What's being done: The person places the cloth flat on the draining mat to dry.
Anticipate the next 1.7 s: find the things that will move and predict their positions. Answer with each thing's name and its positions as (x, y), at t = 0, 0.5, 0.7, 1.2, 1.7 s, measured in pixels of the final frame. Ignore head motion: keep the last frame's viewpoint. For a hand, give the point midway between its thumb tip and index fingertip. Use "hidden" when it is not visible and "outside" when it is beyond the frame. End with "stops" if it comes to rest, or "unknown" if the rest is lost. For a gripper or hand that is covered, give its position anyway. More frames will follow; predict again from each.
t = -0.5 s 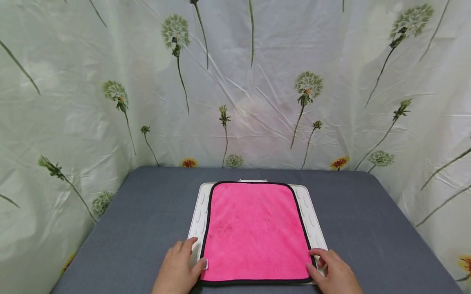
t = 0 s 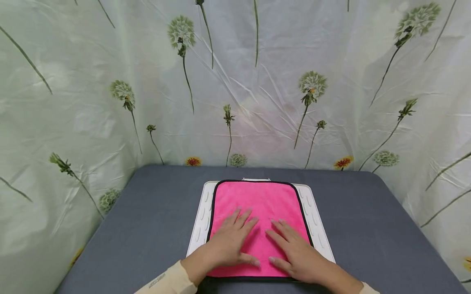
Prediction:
left hand: (255, 240) (241, 240) (227, 238) (232, 210) (244, 196)
right hand: (267, 248) (279, 252) (292, 252) (279, 221) (263, 203)

